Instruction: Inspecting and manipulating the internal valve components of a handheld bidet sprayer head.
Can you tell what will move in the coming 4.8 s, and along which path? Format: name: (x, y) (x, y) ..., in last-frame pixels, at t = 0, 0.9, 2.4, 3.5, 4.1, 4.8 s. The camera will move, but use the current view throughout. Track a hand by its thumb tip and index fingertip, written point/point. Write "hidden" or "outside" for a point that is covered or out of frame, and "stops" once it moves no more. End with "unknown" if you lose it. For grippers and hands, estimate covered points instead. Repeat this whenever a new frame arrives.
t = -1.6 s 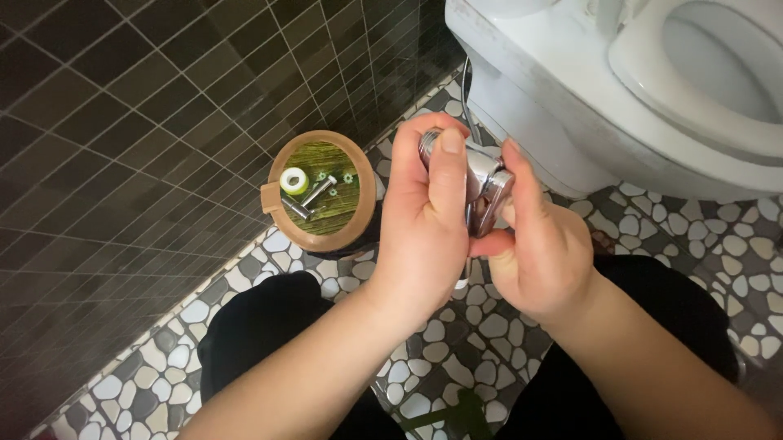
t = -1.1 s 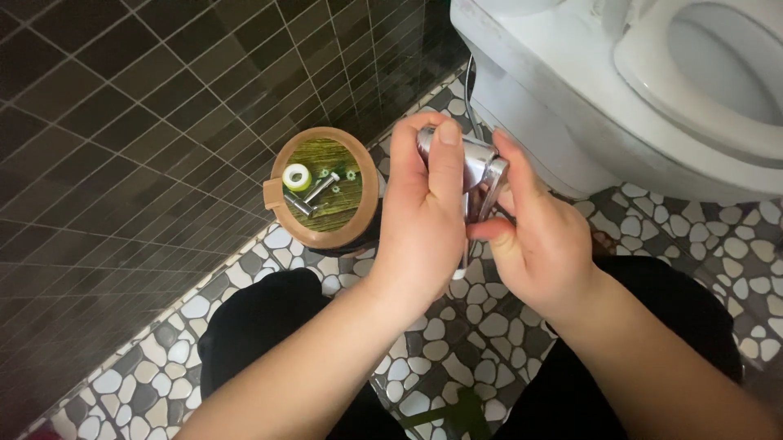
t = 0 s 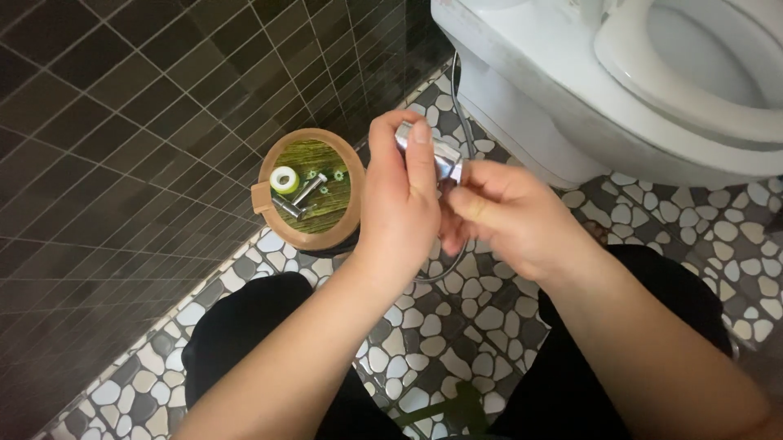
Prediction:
chrome bidet sprayer head with lever: (438, 169) (444, 168) (437, 174) (449, 185) (447, 200) (470, 216)
left hand: (420, 132)/(421, 124) (418, 131)/(417, 138) (400, 129)/(436, 127) (408, 129)/(435, 147) (421, 130)/(441, 182) (459, 150)/(495, 207)
right hand: (455, 197)/(445, 203) (468, 170)/(466, 201) (464, 184)/(446, 219) (460, 199)/(463, 175) (487, 195)/(477, 153) (524, 191)/(518, 165)

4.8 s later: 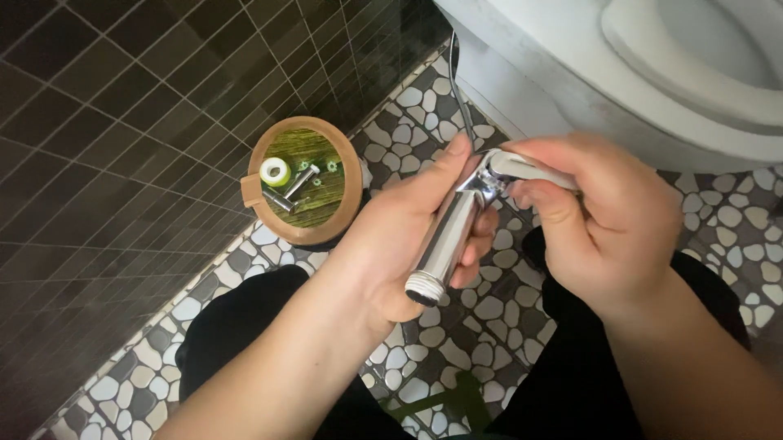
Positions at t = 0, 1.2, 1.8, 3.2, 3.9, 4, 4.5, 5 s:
chrome bidet sprayer head with lever: (467, 208) (466, 212) (462, 175) (485, 194) (464, 214) (455, 210) (427, 228) (416, 236)
left hand: (455, 137)/(494, 198) (455, 140)/(486, 188) (448, 136)/(467, 97) (467, 163)/(499, 115) (441, 187)/(458, 138) (432, 186)/(451, 141) (381, 194)/(425, 161) (365, 199)/(421, 167)
right hand: (524, 180)/(518, 153) (519, 186)/(518, 155) (527, 188)/(516, 166) (542, 236)/(541, 215) (515, 287)/(527, 276) (510, 293)/(516, 269) (459, 328)/(467, 307) (443, 333)/(451, 322)

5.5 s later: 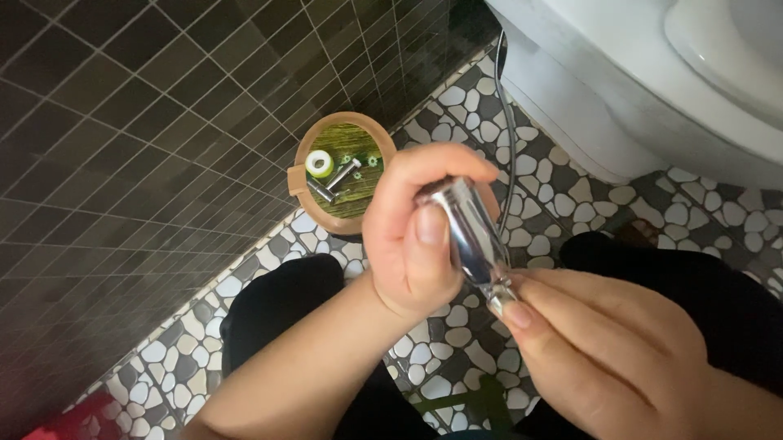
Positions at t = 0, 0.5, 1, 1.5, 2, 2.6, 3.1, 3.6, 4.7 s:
chrome bidet sprayer head with lever: (475, 240) (490, 217) (499, 218) (503, 222) (500, 234) (507, 220) (519, 210) (517, 193) (527, 185)
left hand: (435, 206)/(483, 164) (449, 170)/(498, 153) (458, 168)/(515, 159) (461, 173)/(518, 163) (460, 181)/(512, 165) (467, 173)/(520, 163) (486, 161)/(531, 156) (508, 154)/(516, 165) (538, 183)/(521, 150)
right hand: (498, 339)/(510, 316) (519, 297)/(527, 281) (524, 293)/(528, 278) (526, 294)/(533, 287) (535, 336)/(524, 313) (531, 290)/(549, 279) (554, 275)/(557, 246) (569, 202)/(606, 152) (557, 211)/(575, 220)

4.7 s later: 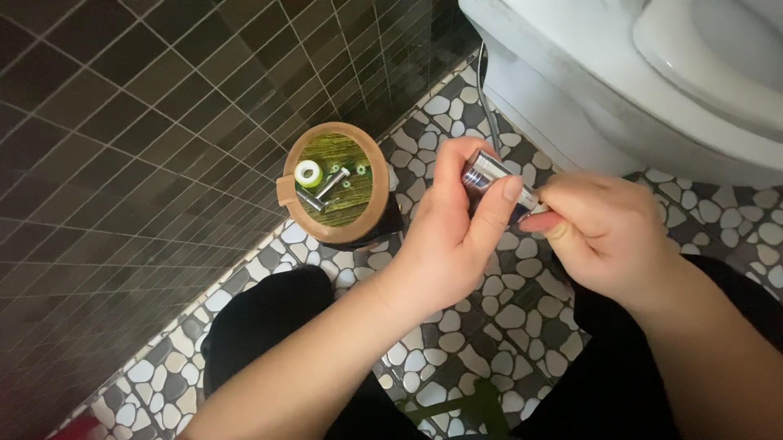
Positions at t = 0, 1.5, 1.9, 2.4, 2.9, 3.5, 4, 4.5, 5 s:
chrome bidet sprayer head with lever: (502, 191) (503, 177) (503, 174) (476, 164) (481, 176) (486, 169) (508, 171) (511, 172) (501, 170)
left hand: (510, 189)/(493, 158) (515, 186)/(494, 139) (513, 183)/(490, 134) (457, 138)/(456, 112) (445, 140)/(475, 127) (434, 132)/(468, 115) (453, 141)/(483, 120) (464, 142)/(498, 89) (459, 141)/(490, 89)
right hand: (532, 215)/(549, 222) (543, 201)/(542, 244) (548, 172)/(562, 226) (520, 213)/(507, 192) (513, 234)/(502, 161) (533, 197)/(474, 179) (561, 194)/(497, 181) (539, 205)/(517, 210) (522, 223)/(497, 168)

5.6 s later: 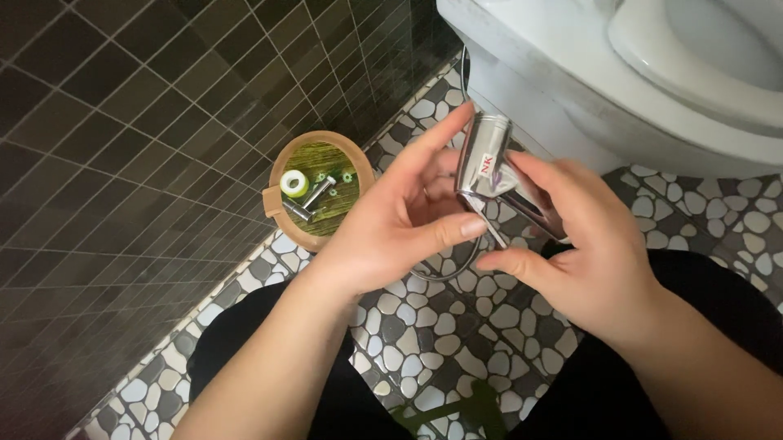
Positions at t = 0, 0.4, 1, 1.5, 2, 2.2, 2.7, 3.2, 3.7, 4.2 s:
chrome bidet sprayer head with lever: (495, 178) (490, 178) (489, 179) (480, 174) (477, 174) (475, 174) (475, 179) (519, 229) (536, 248) (545, 251)
left hand: (481, 233)/(472, 110) (478, 237)/(474, 118) (468, 238)/(472, 122) (459, 196)/(445, 127) (456, 188)/(462, 175) (453, 185)/(457, 169) (452, 192)/(459, 169) (479, 221)/(497, 217) (496, 234)/(527, 237) (509, 232)/(534, 243)
right hand: (480, 272)/(511, 161) (475, 264)/(509, 157) (489, 251)/(509, 157) (514, 196)/(485, 189) (517, 172)/(505, 149) (524, 169)/(511, 147) (518, 177)/(512, 148) (560, 186)/(566, 174) (580, 214)/(590, 195) (593, 196)/(602, 192)

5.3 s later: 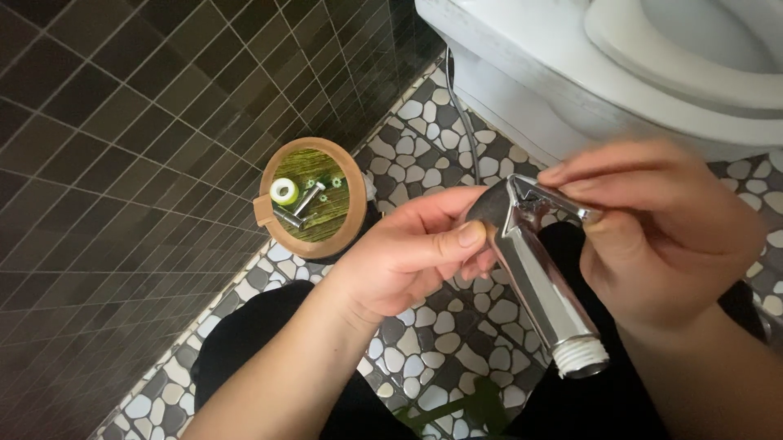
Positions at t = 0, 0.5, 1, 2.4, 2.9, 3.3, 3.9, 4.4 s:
chrome bidet sprayer head with lever: (524, 251) (522, 249) (490, 201) (427, 163) (432, 168) (444, 170) (427, 178) (439, 181)
left hand: (476, 237)/(505, 221) (473, 234)/(510, 205) (464, 218)/(479, 159) (408, 157)/(396, 118) (412, 164)/(404, 129) (434, 173)/(404, 134) (412, 154)/(415, 141) (417, 157)/(435, 119)
right hand: (579, 198)/(578, 204) (571, 206)/(576, 200) (532, 199)/(534, 163) (462, 203)/(451, 196) (456, 217)/(451, 221) (465, 202)/(456, 181) (463, 187)/(461, 170) (504, 191)/(498, 182)

